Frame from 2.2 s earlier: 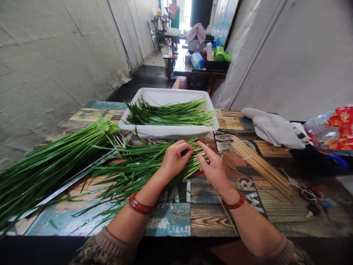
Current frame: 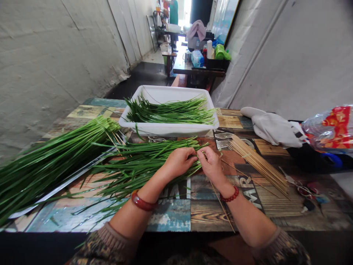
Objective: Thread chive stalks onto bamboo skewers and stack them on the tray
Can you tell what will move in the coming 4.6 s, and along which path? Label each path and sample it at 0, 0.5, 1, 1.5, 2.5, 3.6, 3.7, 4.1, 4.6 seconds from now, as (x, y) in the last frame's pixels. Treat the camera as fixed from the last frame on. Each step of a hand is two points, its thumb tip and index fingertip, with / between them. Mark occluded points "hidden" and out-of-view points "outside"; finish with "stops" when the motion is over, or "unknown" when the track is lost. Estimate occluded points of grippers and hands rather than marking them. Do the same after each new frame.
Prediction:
bamboo skewer: (215, 193) (219, 200) (217, 199) (214, 189) stops
left hand: (196, 158)/(195, 160) (186, 148)/(189, 150) (184, 148)/(186, 151) (192, 147)/(193, 149) (192, 148)/(195, 150) (193, 149)/(195, 152) (193, 149)/(195, 152) (192, 149)/(194, 153) (194, 152)/(195, 156)
right hand: (199, 152)/(197, 154) (195, 161)/(196, 164) (194, 159)/(195, 160) (198, 153)/(196, 152) (198, 152)/(195, 151) (198, 153)/(200, 141) (198, 153)/(198, 143) (197, 154)/(198, 146) (197, 153)/(199, 153)

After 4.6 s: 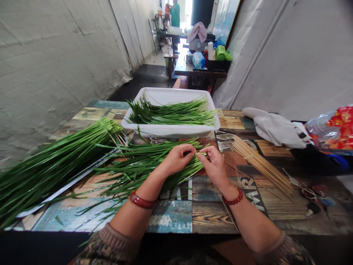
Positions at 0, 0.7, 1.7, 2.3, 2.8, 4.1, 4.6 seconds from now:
bamboo skewer: (217, 192) (210, 179) hidden hidden hidden hidden hidden
bunch of green chive stalks: (168, 180) (165, 171) (171, 169) (163, 180) (164, 184) (165, 193) (166, 194)
left hand: (195, 153)/(196, 157) (188, 146)/(189, 147) (195, 152)/(193, 151) (201, 160)/(195, 158) (204, 168)/(196, 164) (206, 177)/(197, 172) (208, 172)/(195, 173)
right hand: (199, 154)/(201, 154) (198, 155)/(196, 161) (198, 156)/(199, 165) (202, 158)/(199, 162) (199, 163)/(199, 170) (200, 173)/(201, 179) (201, 176)/(201, 182)

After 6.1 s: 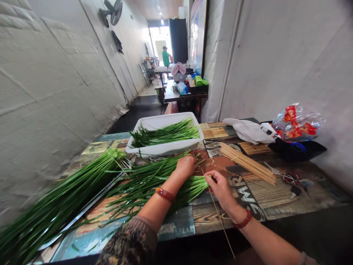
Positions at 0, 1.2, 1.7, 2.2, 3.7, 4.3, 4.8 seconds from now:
bamboo skewer: (217, 211) (211, 188) stops
left hand: (196, 166)/(195, 167) (189, 162)/(191, 162) stops
right hand: (204, 176)/(205, 178) (196, 165)/(192, 163) (196, 166)/(191, 163) (196, 166)/(191, 163) (196, 166)/(191, 164) stops

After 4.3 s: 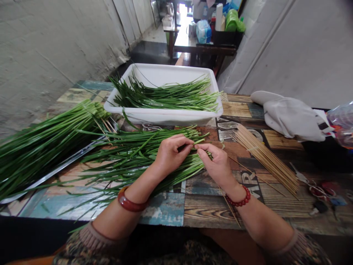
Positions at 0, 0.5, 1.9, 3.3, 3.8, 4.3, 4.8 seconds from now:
left hand: (192, 145)/(195, 147) (192, 145)/(194, 147) (194, 154)/(193, 158) (185, 142)/(189, 142) (190, 145)/(193, 145) stops
right hand: (199, 150)/(193, 148) (199, 150)/(194, 148) (203, 147)/(199, 152) (199, 150)/(194, 145) stops

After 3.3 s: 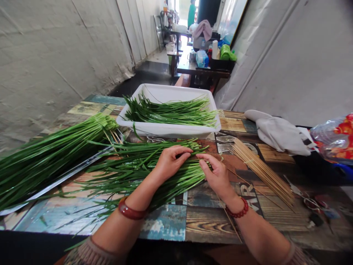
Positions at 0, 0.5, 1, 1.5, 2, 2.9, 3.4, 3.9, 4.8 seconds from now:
left hand: (189, 154)/(193, 154) (193, 157)/(196, 157) (193, 157)/(195, 157) (193, 157)/(195, 156) (193, 158)/(197, 157) (193, 157)/(198, 157) (193, 157)/(197, 157) (195, 159)/(198, 159) (189, 156)/(195, 156)
right hand: (201, 162)/(197, 157) (202, 162)/(197, 158) (202, 161)/(196, 158) (202, 161)/(196, 158) (202, 161)/(196, 158) (202, 161)/(196, 157) (201, 161)/(197, 159) (201, 161)/(202, 150) (203, 160)/(203, 161)

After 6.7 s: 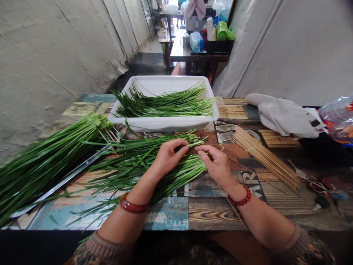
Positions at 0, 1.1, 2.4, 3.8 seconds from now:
left hand: (189, 148)/(190, 150) (191, 149)/(194, 151) (192, 151)/(195, 153) (188, 157)/(192, 157)
right hand: (199, 153)/(195, 150) (200, 153)/(195, 151) (200, 152)/(196, 151) (199, 154)/(200, 157)

